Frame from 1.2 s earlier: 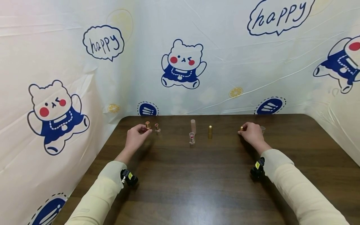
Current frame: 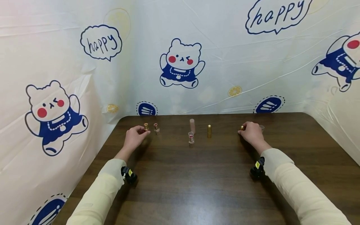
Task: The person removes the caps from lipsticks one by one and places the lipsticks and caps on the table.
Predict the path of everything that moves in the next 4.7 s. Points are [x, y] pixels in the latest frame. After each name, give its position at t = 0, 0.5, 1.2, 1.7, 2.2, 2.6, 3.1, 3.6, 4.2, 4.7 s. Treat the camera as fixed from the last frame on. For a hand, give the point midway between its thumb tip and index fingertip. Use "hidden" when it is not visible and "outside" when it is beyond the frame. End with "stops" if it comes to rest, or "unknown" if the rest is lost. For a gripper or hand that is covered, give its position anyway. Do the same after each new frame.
right hand: [236, 130] [236, 127] [224, 123] [215, 125] [209, 127] [206, 129] stops

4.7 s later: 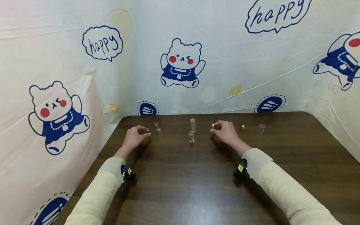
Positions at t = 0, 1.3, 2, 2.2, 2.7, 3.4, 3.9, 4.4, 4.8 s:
gold lipstick base: [212, 134] [216, 135] [212, 138] [210, 139] [206, 141] [202, 144] stops
gold lipstick cap: [213, 128] [219, 128] [216, 131] [214, 132] [210, 133] [207, 136] [206, 137] stops
left hand: [142, 132] [161, 130] [175, 134] [179, 136] [186, 141] [194, 145] [197, 147] [198, 148] [198, 150]
right hand: [207, 130] [212, 131] [210, 134] [208, 135] [204, 136] [200, 139] [199, 140] [199, 142] [199, 143]

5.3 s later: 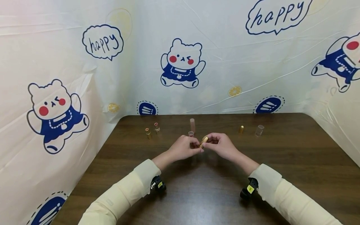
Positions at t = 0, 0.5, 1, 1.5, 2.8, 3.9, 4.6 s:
gold lipstick base: [201, 146] [201, 145] [200, 145] [196, 145] [189, 140] [179, 133] [172, 130]
gold lipstick cap: [205, 140] [204, 140] [204, 139] [211, 132] [212, 133] [219, 130] [223, 126]
left hand: [196, 151] [196, 150] [195, 149] [190, 151] [183, 145] [174, 139] [168, 136]
right hand: [198, 144] [198, 143] [197, 143] [204, 135] [206, 135] [213, 132] [217, 129]

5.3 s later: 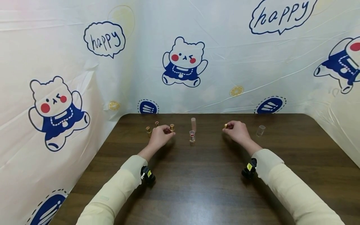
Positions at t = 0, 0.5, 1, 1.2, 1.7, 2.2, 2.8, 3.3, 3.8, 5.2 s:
right hand: [220, 129] [220, 130] [220, 130] [220, 131] [222, 131] [222, 131] [223, 132] [223, 132] [222, 133] [201, 130]

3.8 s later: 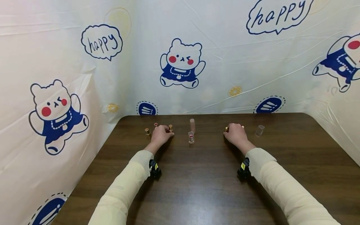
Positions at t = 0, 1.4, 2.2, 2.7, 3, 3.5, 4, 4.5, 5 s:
rose-gold lipstick base: [191, 140] [191, 140] [191, 140] [191, 141] [191, 141] [191, 141] [194, 143] [196, 143] [198, 143]
clear lipstick cap: [191, 134] [191, 134] [191, 135] [191, 135] [190, 135] [191, 135] [195, 135] [199, 134] [201, 135]
left hand: [167, 133] [166, 135] [166, 134] [165, 136] [165, 137] [166, 139] [172, 140] [181, 140] [190, 142]
right hand: [222, 133] [200, 131] [187, 136] [186, 136] [184, 138] [184, 138] [187, 138] [192, 136] [194, 137]

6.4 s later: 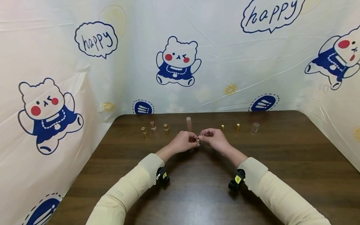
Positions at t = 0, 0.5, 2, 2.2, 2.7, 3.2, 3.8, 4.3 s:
rose-gold lipstick base: [198, 141] [196, 141] [196, 139] [196, 139] [192, 134] [191, 135] [188, 135] [185, 134]
clear lipstick cap: [202, 134] [201, 134] [200, 133] [200, 134] [204, 129] [204, 131] [211, 133] [218, 132]
left hand: [194, 143] [193, 142] [192, 141] [192, 141] [186, 140] [185, 140] [183, 140] [180, 139]
right hand: [195, 136] [194, 135] [194, 134] [194, 134] [199, 128] [199, 129] [205, 132] [212, 132]

